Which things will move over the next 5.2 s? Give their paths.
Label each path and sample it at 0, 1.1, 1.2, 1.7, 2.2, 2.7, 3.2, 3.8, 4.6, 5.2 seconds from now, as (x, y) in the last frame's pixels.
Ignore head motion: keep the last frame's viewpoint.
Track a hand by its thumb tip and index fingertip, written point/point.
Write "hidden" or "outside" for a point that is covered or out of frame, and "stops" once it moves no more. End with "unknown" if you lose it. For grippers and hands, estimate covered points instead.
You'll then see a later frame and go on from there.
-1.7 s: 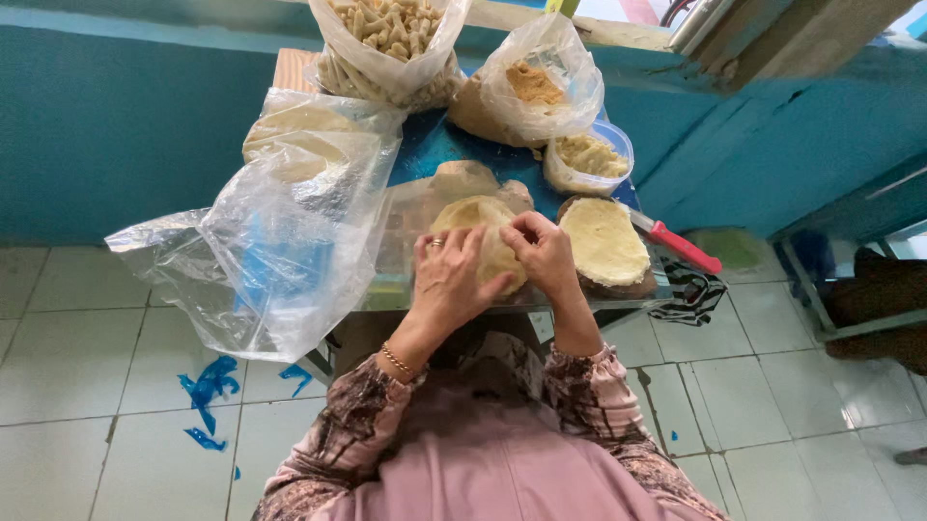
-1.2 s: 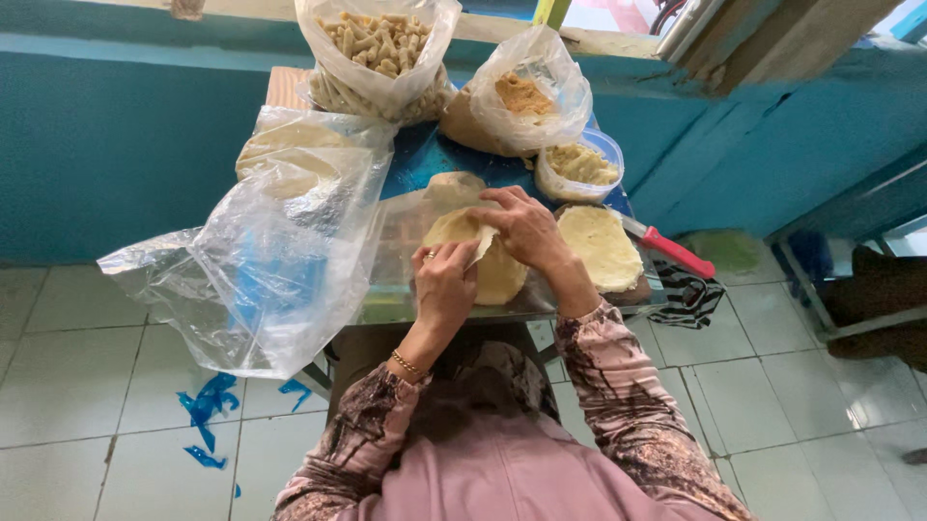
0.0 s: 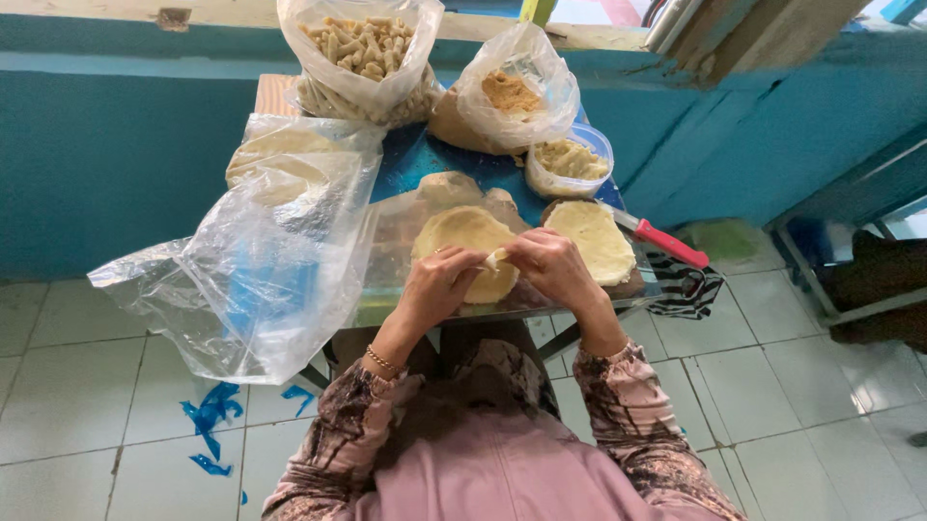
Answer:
thin round pastry wrapper: (494, 260) (506, 340) (531, 364) (573, 311) (588, 246) stops
left hand: (480, 270)/(485, 258) (494, 384)/(521, 358) (502, 366)/(516, 339) (541, 282)/(548, 274) (567, 215)/(575, 201) (551, 223)/(555, 206) (567, 287)/(579, 284) (513, 311)/(533, 290) (443, 289)/(434, 282) (442, 281)/(444, 274)
right hand: (511, 259)/(507, 248) (542, 364)/(534, 352) (556, 361)/(549, 350) (612, 295)/(606, 289) (612, 220)/(616, 220) (602, 226)/(607, 221) (607, 232)/(615, 219) (617, 254)/(620, 245) (463, 274)/(469, 271) (459, 279)/(467, 269)

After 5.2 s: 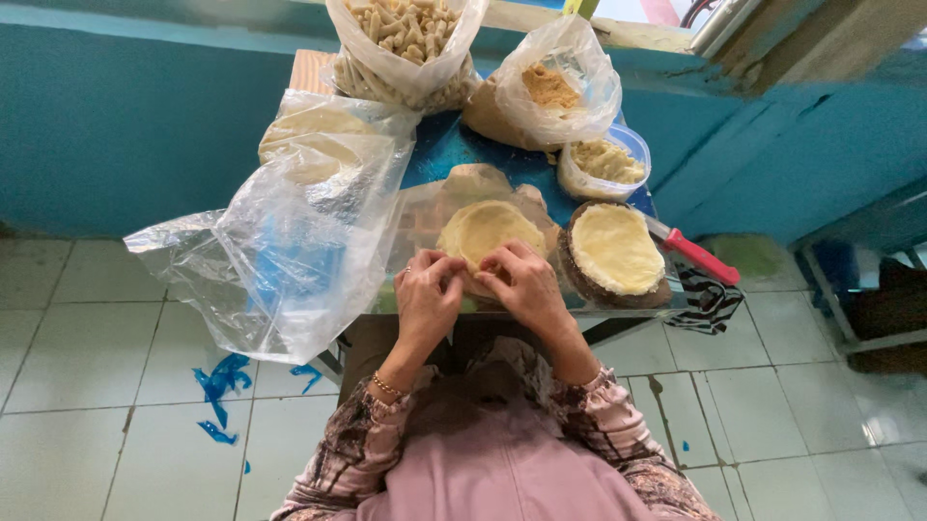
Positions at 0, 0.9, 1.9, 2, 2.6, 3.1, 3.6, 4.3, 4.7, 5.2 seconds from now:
thin round pastry wrapper: (490, 237) (509, 237) (493, 233) (495, 232) (484, 250) (499, 272) (512, 290) (513, 320) (511, 299) (508, 293)
left hand: (461, 274)/(464, 267) (470, 277)/(469, 268) (493, 258)/(486, 251) (490, 256)/(483, 252) (469, 269)/(469, 269) (495, 264)/(494, 261) (457, 278)/(470, 277) (503, 304)/(504, 297) (472, 296)/(479, 290) (514, 298)/(507, 291)
right hand: (480, 274)/(488, 264) (553, 202)/(550, 204) (496, 245)/(495, 241) (492, 247)/(491, 242) (514, 245)/(509, 248) (513, 276)/(510, 258) (532, 285)/(532, 284) (508, 316)/(527, 312) (537, 306)/(546, 311) (515, 321)/(520, 287)

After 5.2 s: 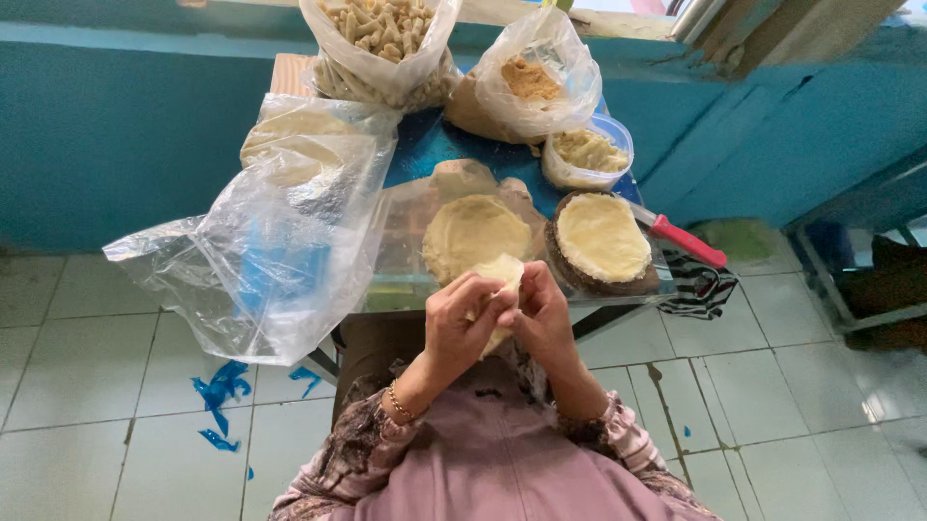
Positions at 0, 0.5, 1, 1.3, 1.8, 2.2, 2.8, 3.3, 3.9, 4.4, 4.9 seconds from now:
thin round pastry wrapper: (497, 287) (528, 296) (647, 273) (628, 180) (597, 229) (600, 235) (600, 235) (600, 235) hidden hidden hidden
thin round pastry wrapper: hidden (454, 300) (389, 280) (430, 285) (435, 288) (451, 285) (564, 297) (562, 308) (617, 233) (608, 227) (600, 225)
left hand: (503, 291)/(496, 285) (411, 269)/(416, 272) (370, 275)/(378, 280) (393, 283)/(399, 287) (398, 282)/(403, 287) (424, 287)/(428, 290) (557, 300)/(565, 294) (519, 291)/(524, 292) (597, 200)/(595, 198) (573, 194)/(573, 192) (592, 297)/(606, 252)
right hand: (506, 315)/(510, 281) (554, 271)/(553, 266) (673, 236)/(667, 226) (620, 209)/(627, 191) (596, 263)/(596, 256) (607, 287)/(591, 264) (599, 305)/(575, 269) (591, 302)/(585, 296) (639, 200)/(639, 201) (612, 199)/(619, 196) (617, 234)/(620, 224)

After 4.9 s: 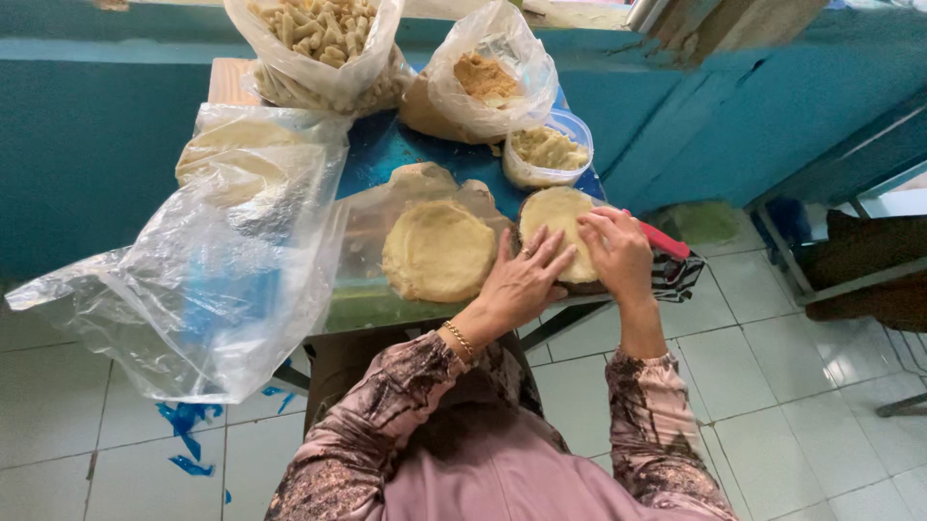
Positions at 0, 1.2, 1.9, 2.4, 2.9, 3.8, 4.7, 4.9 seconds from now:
thin round pastry wrapper: (559, 230) (546, 245) (546, 245) (546, 245) (546, 245) hidden hidden hidden
thin round pastry wrapper: (437, 250) (441, 241) (466, 244) (478, 207) (466, 155) (569, 234) stops
left hand: (563, 294)/(574, 248) (429, 251)/(425, 249) (460, 240)/(475, 213) (469, 203)/(473, 187) (455, 125)/(460, 138) (553, 241)/(557, 240) (536, 272)/(552, 255) (540, 285)/(555, 266)
right hand: (584, 229)/(586, 219) (440, 268)/(445, 242) (473, 225)/(477, 224) (482, 221)/(491, 213) (476, 108)/(479, 129) (596, 246)/(592, 237) (607, 282)/(590, 256) (620, 282)/(606, 262)

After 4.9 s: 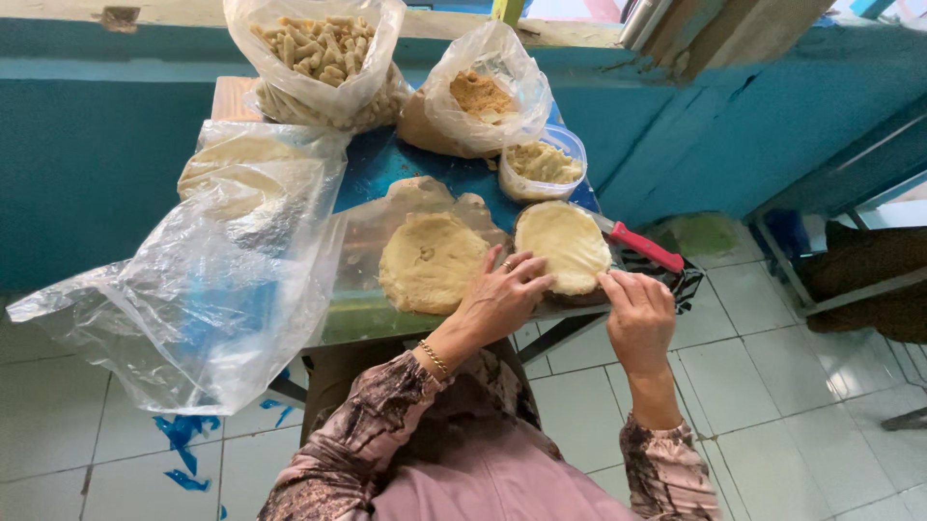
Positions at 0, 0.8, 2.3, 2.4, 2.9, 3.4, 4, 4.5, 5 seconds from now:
thin round pastry wrapper: (432, 260) (432, 260) (429, 252) (431, 253) (445, 246) (454, 243) (458, 242) (458, 240) (456, 213)
left hand: (537, 297)/(551, 278) (398, 292)/(396, 261) (412, 268)/(417, 251) (418, 255)/(419, 250) (429, 249)/(433, 222) (438, 227)/(445, 208) (447, 249)/(463, 219) (452, 252)/(456, 230) (462, 212)/(454, 192)
right hand: (616, 293)/(602, 274) (435, 295)/(440, 285) (442, 266)/(448, 258) (442, 264)/(450, 255) (452, 235)/(455, 226) (460, 228)/(460, 224) (459, 226)/(456, 218) (471, 247)/(476, 235) (466, 236)/(473, 211)

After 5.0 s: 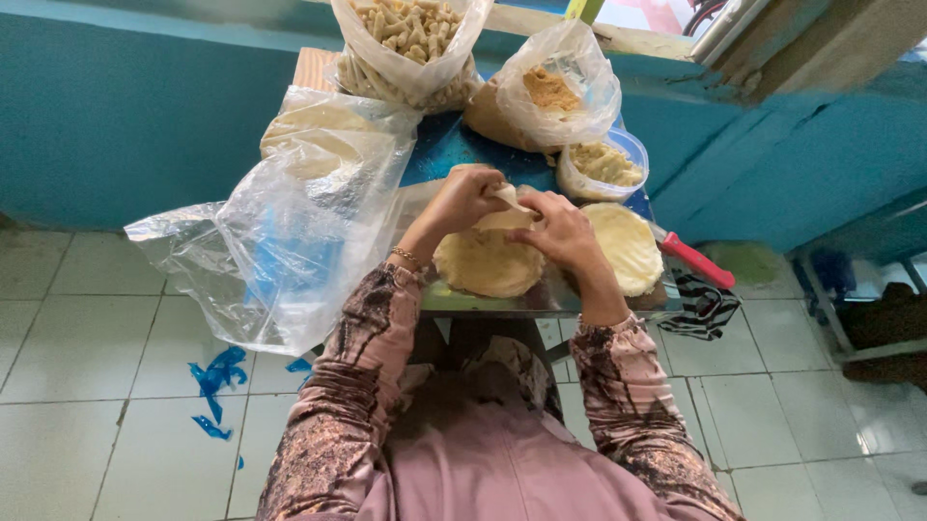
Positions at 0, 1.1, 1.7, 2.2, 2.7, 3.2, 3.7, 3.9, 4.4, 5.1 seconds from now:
thin round pastry wrapper: (508, 204) (557, 226) (611, 250) stops
thin round pastry wrapper: (487, 260) (487, 260) (487, 260) (487, 260) (487, 260) (487, 260) (485, 239) (482, 245) (489, 243) (502, 279)
left hand: (513, 204)/(508, 184) (548, 183)/(550, 191) (584, 260)/(588, 263) (580, 274)/(589, 272) (502, 284)/(507, 265) (474, 215)/(476, 203) (467, 214)/(466, 209) (481, 215)/(478, 204) (473, 223)/(473, 223) (478, 243)/(484, 237)
right hand: (513, 229)/(522, 205) (599, 193)/(592, 197) (633, 279)/(630, 270) (638, 292)/(632, 277) (556, 277)/(555, 262) (493, 258)/(494, 246) (489, 216)/(484, 201) (489, 218)/(484, 208) (518, 254)/(510, 249) (549, 297)/(535, 291)

